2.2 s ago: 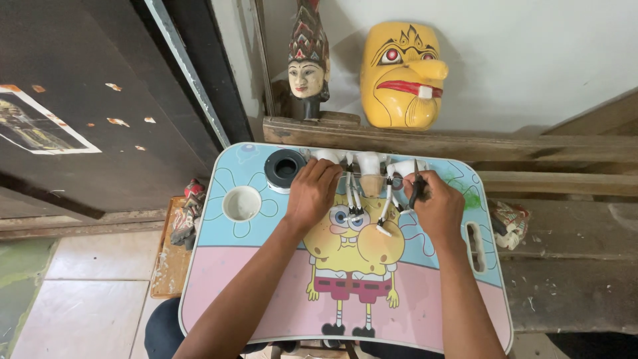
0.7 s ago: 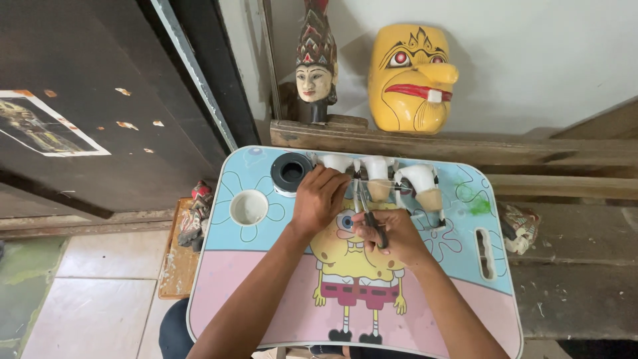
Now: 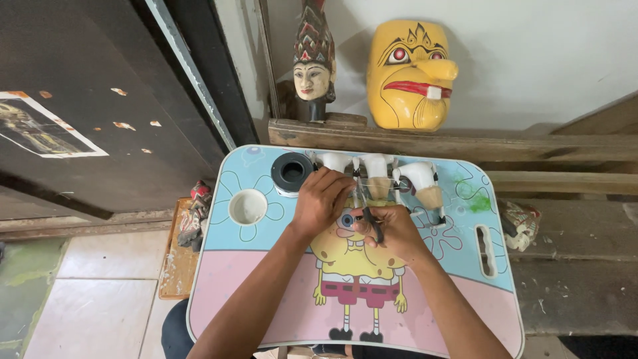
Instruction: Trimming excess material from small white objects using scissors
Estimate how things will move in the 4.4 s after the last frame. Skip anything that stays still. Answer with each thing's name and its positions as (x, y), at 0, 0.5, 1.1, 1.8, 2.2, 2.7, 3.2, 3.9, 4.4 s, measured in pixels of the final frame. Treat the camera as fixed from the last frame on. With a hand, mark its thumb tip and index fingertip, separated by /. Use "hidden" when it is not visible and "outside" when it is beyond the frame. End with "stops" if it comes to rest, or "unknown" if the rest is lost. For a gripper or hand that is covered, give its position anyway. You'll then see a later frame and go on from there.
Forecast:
black-handled scissors: (368, 213) (366, 211) (367, 209) (389, 197) (393, 196) (426, 186) (431, 186) (414, 195) (418, 191)
thin white string: (378, 182) (378, 182) (375, 181) (363, 189) (366, 194) (377, 180) stops
left hand: (353, 184)/(354, 185) (351, 181)/(350, 184) (348, 182)/(348, 184) (358, 189)/(358, 183) (363, 194)/(361, 192) (351, 185)/(355, 185) stops
right hand: (352, 227)/(352, 214) (350, 221)/(350, 212) (350, 220)/(350, 212) (365, 201)/(375, 192) (370, 197)/(382, 194) (404, 185)/(417, 183) (409, 183)/(422, 183) (393, 188)/(403, 188) (395, 190)/(406, 188)

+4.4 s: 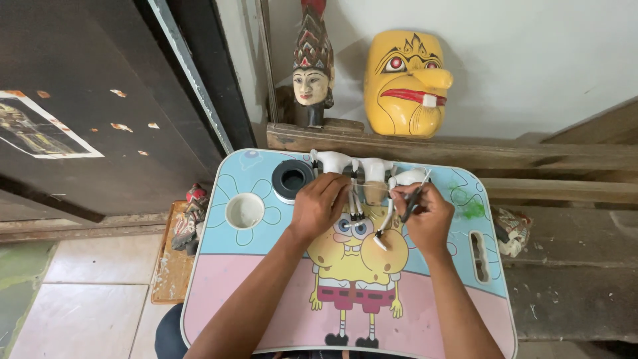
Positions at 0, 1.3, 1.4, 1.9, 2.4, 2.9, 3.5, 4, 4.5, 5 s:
black-handled scissors: (415, 196) (423, 191) (423, 190) (433, 189) (370, 218) (365, 214) stops
right hand: (392, 194)/(402, 193) (410, 188)/(416, 186) (409, 188)/(417, 186) (414, 185)/(423, 182) (362, 229)/(355, 223) (352, 226)/(350, 215) stops

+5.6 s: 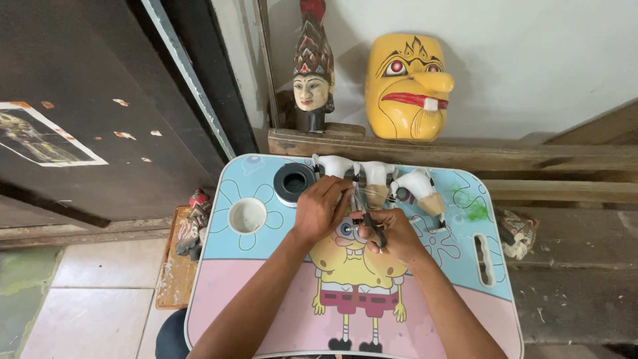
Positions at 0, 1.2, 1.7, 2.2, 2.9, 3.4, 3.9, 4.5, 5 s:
black-handled scissors: (368, 217) (379, 212) (369, 222) (374, 215) (400, 191) (394, 189) (464, 187) (388, 204) (397, 203)
left hand: (350, 189)/(351, 189) (350, 188)/(351, 189) (353, 192)/(355, 192) (353, 194)/(354, 192) (353, 193)/(355, 191) (354, 193)/(354, 192) (353, 192)/(354, 192) (360, 200)/(364, 201) (362, 205)/(365, 204)
right hand: (355, 232)/(352, 216) (362, 221)/(361, 215) (360, 236)/(352, 228) (361, 233)/(360, 220) (393, 187)/(400, 182) (399, 193)/(397, 177) (456, 185)/(463, 182) (367, 204)/(381, 203) (377, 206)/(389, 206)

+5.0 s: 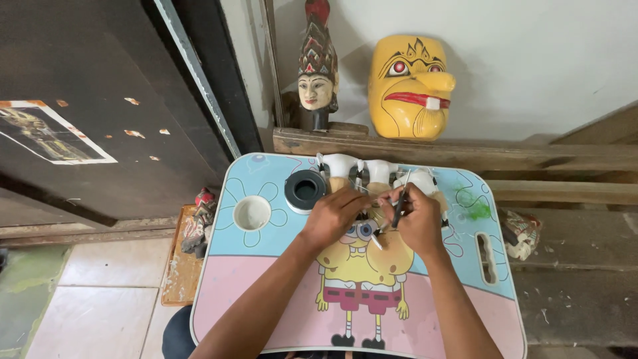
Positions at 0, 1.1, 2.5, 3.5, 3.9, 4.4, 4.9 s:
black-handled scissors: (401, 200) (438, 190) (371, 217) stops
left hand: (366, 203)/(369, 202) (352, 185)/(353, 186) (357, 189)/(358, 190) stops
right hand: (381, 204)/(393, 203) (418, 194)/(429, 193) (355, 225)/(351, 218) stops

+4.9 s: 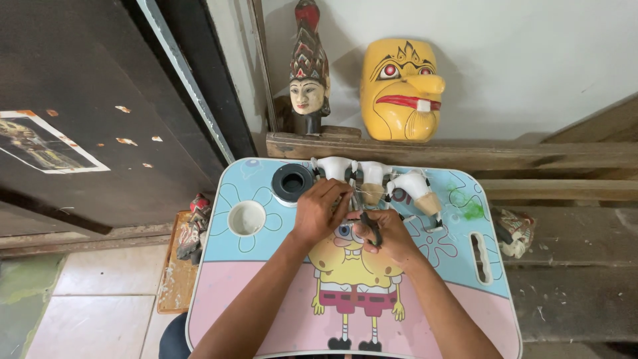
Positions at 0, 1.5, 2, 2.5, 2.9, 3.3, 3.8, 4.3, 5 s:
black-handled scissors: (366, 218) (364, 218) (389, 203) (388, 202) (388, 201) (397, 198) (421, 192) (432, 193) (433, 197)
left hand: (350, 193)/(352, 193) (347, 192)/(349, 190) (353, 196)/(356, 194) (358, 202)/(364, 202) (359, 202)/(366, 200) (357, 201)/(363, 197) (350, 194)/(354, 193) stops
right hand: (350, 227)/(346, 216) (349, 232)/(347, 219) (364, 208)/(376, 191) (367, 206)/(374, 192) (366, 207)/(372, 194) (379, 203)/(384, 192) (405, 196)/(409, 189) (419, 193)/(425, 184) (424, 196)/(429, 188)

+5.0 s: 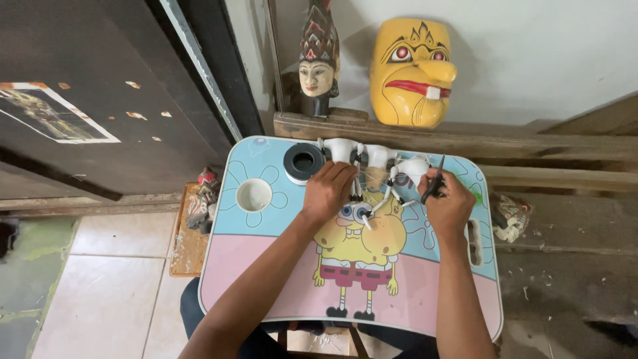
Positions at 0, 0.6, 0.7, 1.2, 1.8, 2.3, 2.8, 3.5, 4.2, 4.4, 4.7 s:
black-handled scissors: (435, 182) (437, 180) (436, 180) (435, 180) (383, 206) (374, 204) stops
right hand: (426, 180)/(431, 173) (426, 177)/(434, 170) (426, 176)/(434, 169) (423, 177)/(430, 168) (375, 220)/(364, 204) (366, 212)/(357, 205) (363, 212)/(356, 209) (358, 212)/(356, 208) (358, 212)/(357, 209) (357, 211)/(359, 213) (358, 210)/(356, 207)

